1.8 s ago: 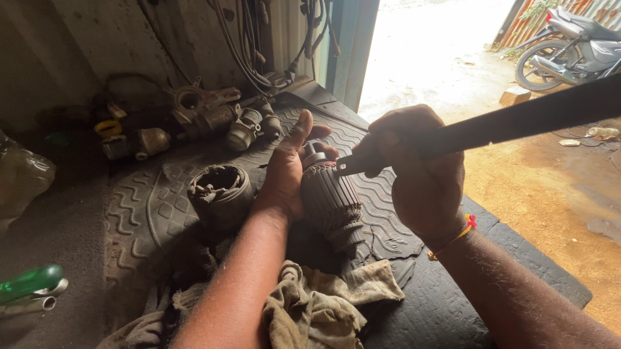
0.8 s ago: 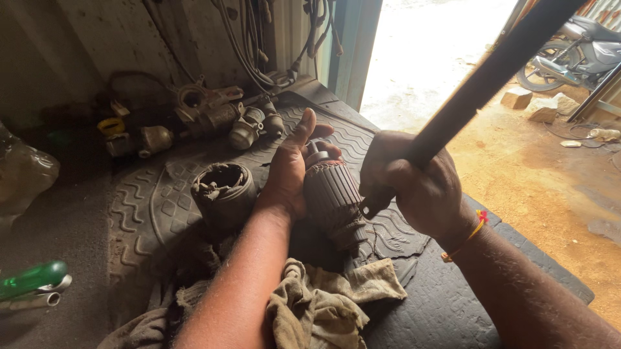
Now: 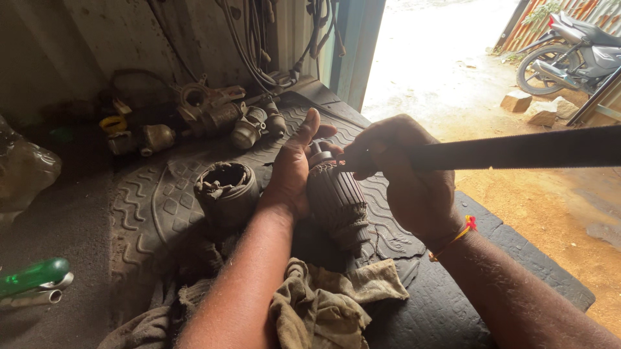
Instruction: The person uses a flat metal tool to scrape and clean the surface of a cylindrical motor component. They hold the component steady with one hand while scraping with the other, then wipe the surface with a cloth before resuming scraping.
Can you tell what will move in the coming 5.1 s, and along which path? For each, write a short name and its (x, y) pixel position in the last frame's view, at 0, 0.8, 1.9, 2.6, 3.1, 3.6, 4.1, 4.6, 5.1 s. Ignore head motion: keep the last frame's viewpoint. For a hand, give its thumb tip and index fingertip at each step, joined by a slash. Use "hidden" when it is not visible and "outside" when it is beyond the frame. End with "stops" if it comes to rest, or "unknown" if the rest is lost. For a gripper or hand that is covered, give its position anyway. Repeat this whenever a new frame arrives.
flat dark metal blade: (490, 153) (488, 156) (485, 158) (487, 150) (481, 161) (480, 133) (480, 160) stops
ribbed cylindrical motor armature: (337, 200) (338, 199) (339, 200) (341, 199) (343, 199) (342, 198) (349, 199) stops
right hand: (381, 142)/(362, 146) (377, 142)/(362, 147) (377, 144)/(362, 150) (388, 146)/(374, 155) (367, 141)/(353, 147) (383, 151)/(372, 169) (373, 137)/(358, 148) (368, 150)/(359, 166) (373, 140)/(361, 151)

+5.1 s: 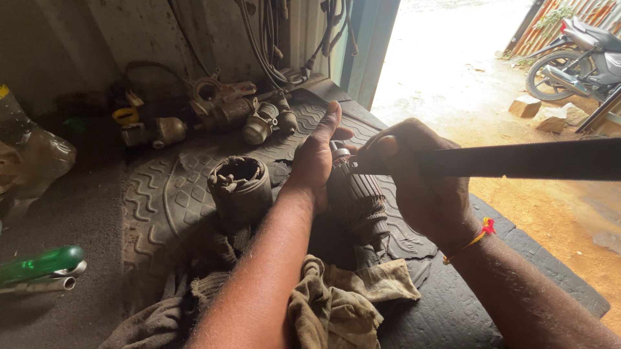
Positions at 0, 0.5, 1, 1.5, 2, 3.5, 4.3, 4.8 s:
flat dark metal blade: (495, 161) (497, 147) (493, 159) (494, 163) (495, 166) (502, 148) (504, 144) (502, 150)
right hand: (386, 139)/(372, 150) (386, 144)/(378, 164) (393, 133)/(376, 146) (374, 145)/(367, 157) (384, 141)/(371, 149) (400, 129)/(383, 146) (413, 123)/(393, 142) (399, 127)/(380, 142)

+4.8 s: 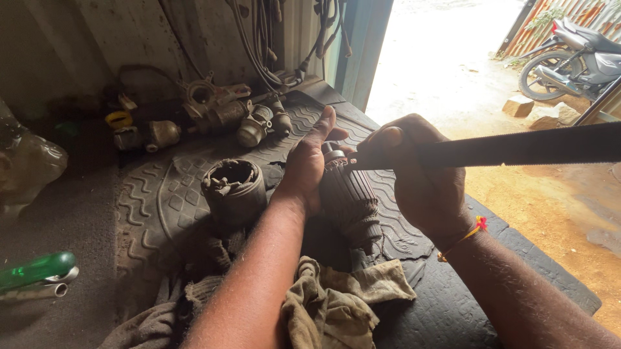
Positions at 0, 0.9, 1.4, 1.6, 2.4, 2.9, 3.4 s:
flat dark metal blade: (493, 150) (496, 146) (496, 137) (497, 126) (495, 144) (498, 142) (481, 106)
ribbed cylindrical motor armature: (348, 199) (346, 200) (346, 199) (344, 200) (339, 199) (341, 198) (334, 198)
left hand: (325, 110)/(344, 133) (321, 113)/(341, 134) (321, 112)/(342, 134) (319, 111)/(339, 132) (316, 113)/(335, 131) stops
right hand: (392, 128)/(374, 143) (400, 125)/(379, 142) (400, 126)/(381, 146) (399, 131)/(382, 153) (398, 125)/(378, 143) (397, 125)/(375, 146) (396, 131)/(383, 159)

